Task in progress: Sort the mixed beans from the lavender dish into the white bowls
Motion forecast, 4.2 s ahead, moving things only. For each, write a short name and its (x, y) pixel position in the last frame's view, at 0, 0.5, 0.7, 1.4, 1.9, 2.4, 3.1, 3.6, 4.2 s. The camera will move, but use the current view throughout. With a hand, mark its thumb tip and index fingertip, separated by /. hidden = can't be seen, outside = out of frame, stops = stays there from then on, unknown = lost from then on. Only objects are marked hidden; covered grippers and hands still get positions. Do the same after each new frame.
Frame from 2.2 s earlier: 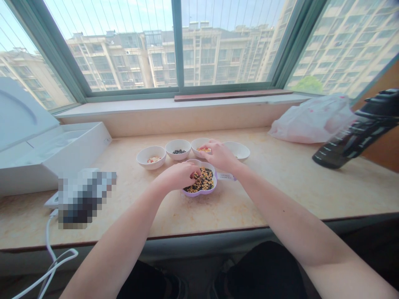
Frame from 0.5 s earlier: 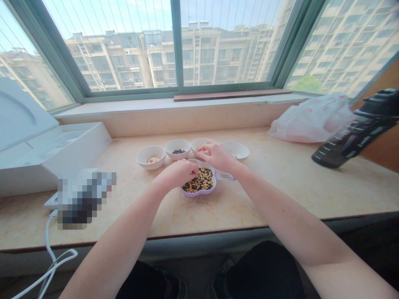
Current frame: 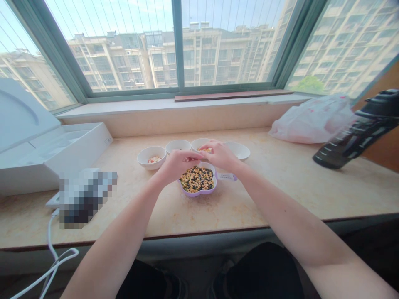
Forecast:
small yellow bean: (189, 159) (185, 145) (192, 148) (196, 152) (198, 149) (211, 144) hidden hidden hidden
left hand: (199, 163)/(203, 162) (186, 141)/(184, 145) (194, 149)/(191, 149) (195, 153)/(196, 155) (190, 150)/(191, 145) (193, 166)/(198, 169) unknown
right hand: (200, 153)/(198, 152) (199, 152)/(198, 152) (199, 151)/(197, 152) (196, 154)/(195, 160) (198, 149)/(196, 153) (211, 144)/(210, 147) (203, 149)/(202, 152) stops

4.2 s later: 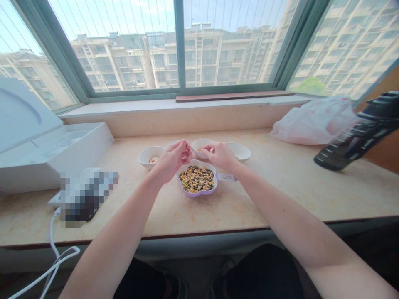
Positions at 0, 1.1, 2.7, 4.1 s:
left hand: (189, 140)/(188, 152) (202, 159)/(196, 160) (186, 155)/(189, 155) (191, 161)/(194, 163)
right hand: (202, 151)/(200, 154) (200, 153)/(199, 157) (192, 186)/(194, 187) (202, 140)/(205, 150)

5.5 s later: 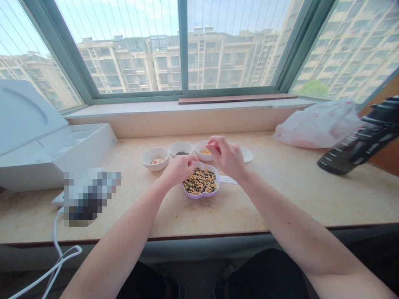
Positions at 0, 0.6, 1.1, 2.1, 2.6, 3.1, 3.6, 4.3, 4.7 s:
small yellow bean: hidden hidden hidden (202, 171) (193, 149) (198, 165) (188, 145) (190, 150) (189, 149)
left hand: (195, 164)/(198, 166) (196, 171)/(198, 176) (197, 174)/(199, 179) (199, 173)/(200, 177) (194, 151)/(196, 153) (196, 168)/(198, 171) (186, 143)/(189, 147) (191, 149)/(190, 151) (190, 148)/(188, 150)

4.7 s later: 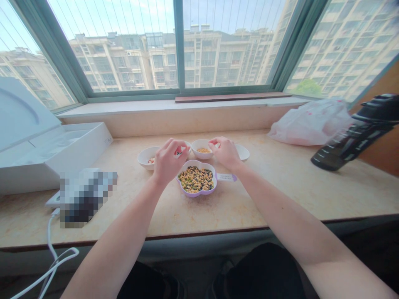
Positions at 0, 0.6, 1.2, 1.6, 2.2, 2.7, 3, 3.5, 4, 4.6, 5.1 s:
small yellow bean: (186, 148) (194, 150) (196, 154) (197, 152) (208, 137) hidden hidden hidden hidden hidden hidden
left hand: (187, 147)/(186, 149) (193, 153)/(193, 154) (194, 155)/(194, 155) (195, 155)/(198, 154) (192, 161)/(196, 161) (193, 171)/(198, 175) (199, 180)/(204, 181) (197, 180)/(200, 184) (194, 181)/(198, 185) (196, 181)/(199, 187) (193, 184)/(198, 187)
right hand: (209, 145)/(209, 146) (205, 147)/(204, 148) (197, 158)/(192, 160) (195, 157)/(192, 161) (209, 139)/(207, 141) (210, 146)/(207, 147) (208, 147)/(206, 146) (206, 150)/(204, 149) stops

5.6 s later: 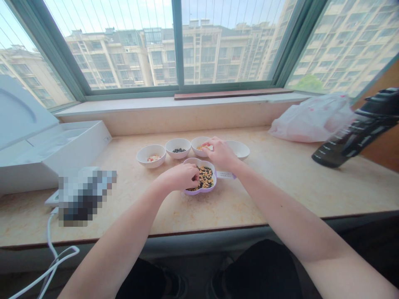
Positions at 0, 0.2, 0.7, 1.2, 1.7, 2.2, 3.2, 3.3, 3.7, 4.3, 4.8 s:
small green bean: hidden hidden (190, 153) (192, 150) (192, 148) (202, 140) (226, 140) (229, 145) hidden hidden hidden
left hand: (196, 182)/(190, 184) (196, 179)/(191, 183) (194, 151)/(190, 158) (198, 155)/(197, 155) (193, 148)/(193, 149) (194, 147)/(193, 148) (191, 160)/(193, 165) (192, 166)/(194, 171) (196, 175)/(200, 179) (197, 177)/(198, 182) (197, 162)/(198, 166)
right hand: (203, 148)/(201, 148) (203, 149)/(201, 148) (198, 149)/(196, 148) (190, 153)/(189, 153) (195, 148)/(193, 150) (202, 138)/(203, 145) (226, 141)/(228, 143) (230, 146)/(231, 148) (236, 150)/(231, 150) (215, 144)/(217, 146) (210, 144)/(211, 147)

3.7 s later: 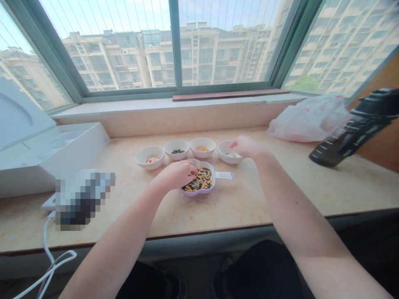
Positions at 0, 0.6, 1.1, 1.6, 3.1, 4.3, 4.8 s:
small yellow bean: hidden hidden (195, 161) (169, 136) (195, 152) (204, 145) hidden
left hand: (195, 177)/(199, 180) (196, 178)/(197, 183) (196, 163)/(197, 167) (173, 131)/(175, 142) (191, 157)/(193, 159) (188, 160)/(191, 162) (195, 177)/(199, 180)
right hand: (234, 151)/(230, 150) (214, 145)/(215, 147) (209, 145)/(209, 148) (199, 151)/(200, 154) (197, 153)/(196, 156) (202, 147)/(202, 149) (208, 146)/(207, 149)

